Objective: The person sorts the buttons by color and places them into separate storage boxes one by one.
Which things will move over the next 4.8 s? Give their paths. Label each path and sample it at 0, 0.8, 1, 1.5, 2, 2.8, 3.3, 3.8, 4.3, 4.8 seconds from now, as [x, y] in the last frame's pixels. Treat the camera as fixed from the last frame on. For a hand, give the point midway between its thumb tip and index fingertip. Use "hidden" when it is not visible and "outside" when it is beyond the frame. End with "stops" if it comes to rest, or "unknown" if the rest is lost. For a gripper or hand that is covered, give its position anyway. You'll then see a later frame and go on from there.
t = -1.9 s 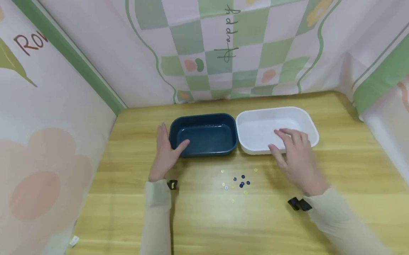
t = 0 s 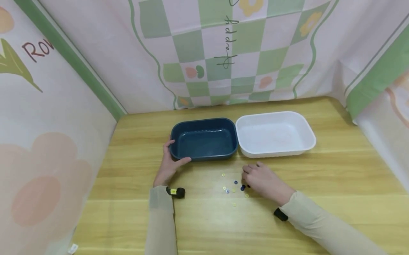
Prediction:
dark blue button: hidden hidden hidden hidden [236, 163] [233, 141] [226, 133] stops
right hand: [256, 180] [255, 180] [255, 181] [256, 180] [247, 164] [242, 142] [236, 133] stops

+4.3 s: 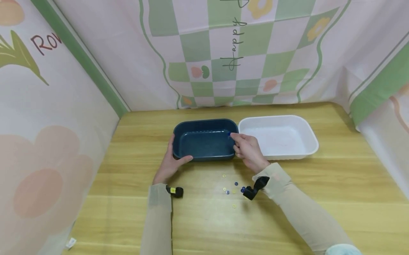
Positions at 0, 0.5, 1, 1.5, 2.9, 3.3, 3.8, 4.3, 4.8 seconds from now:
dark blue button: [229, 134] [229, 135] [229, 134] [229, 135] [226, 145] [226, 146] [227, 149] stops
right hand: [240, 137] [239, 137] [239, 137] [239, 136] [235, 147] [235, 148] [238, 145] [240, 143] [250, 180]

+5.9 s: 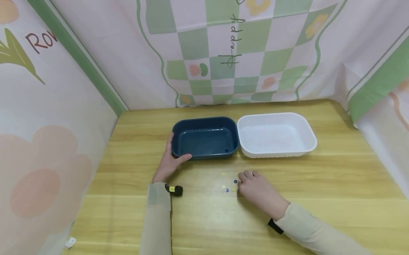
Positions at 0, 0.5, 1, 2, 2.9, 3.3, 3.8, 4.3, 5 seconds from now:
dark blue button: hidden hidden hidden hidden [229, 154] [231, 147] [229, 141] hidden hidden
right hand: [254, 186] [250, 187] [250, 187] [251, 187] [240, 155] [241, 146] [239, 141] [238, 140] [240, 145]

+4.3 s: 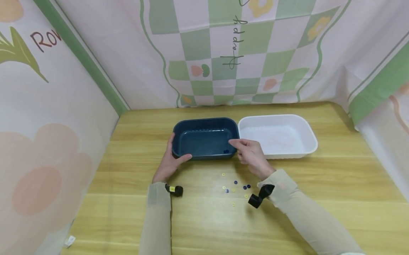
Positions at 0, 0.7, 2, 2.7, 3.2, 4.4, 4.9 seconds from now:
dark blue button: [236, 182] [236, 182] hidden [235, 177] [235, 154] [231, 138] [229, 137]
right hand: [239, 141] [241, 146] [245, 182] [247, 179] [244, 154] [241, 137] [239, 136]

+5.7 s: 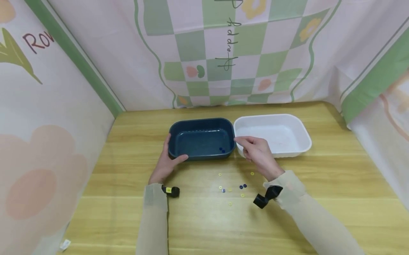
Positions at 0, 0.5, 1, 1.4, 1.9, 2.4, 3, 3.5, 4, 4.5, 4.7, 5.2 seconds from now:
dark blue button: [245, 186] [245, 186] hidden hidden hidden hidden [234, 167] [235, 149] [230, 136] [229, 134] [229, 133] [220, 135]
right hand: [244, 139] [252, 176] [254, 187] [256, 187] [257, 184] [257, 183] [244, 168] [243, 150] [239, 137] [238, 135] stops

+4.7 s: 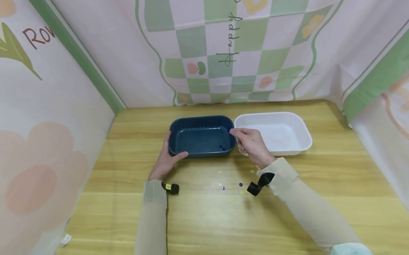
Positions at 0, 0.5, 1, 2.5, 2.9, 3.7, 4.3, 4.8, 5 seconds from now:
dark blue button: [229, 130] [221, 132] stops
dark blue button: [241, 184] [241, 184] [241, 184] hidden hidden [231, 146] [231, 136] [230, 134] [229, 133]
right hand: [239, 131] [240, 130] [240, 175] [253, 183] [253, 179] [239, 145] [241, 136] [240, 134] [240, 133]

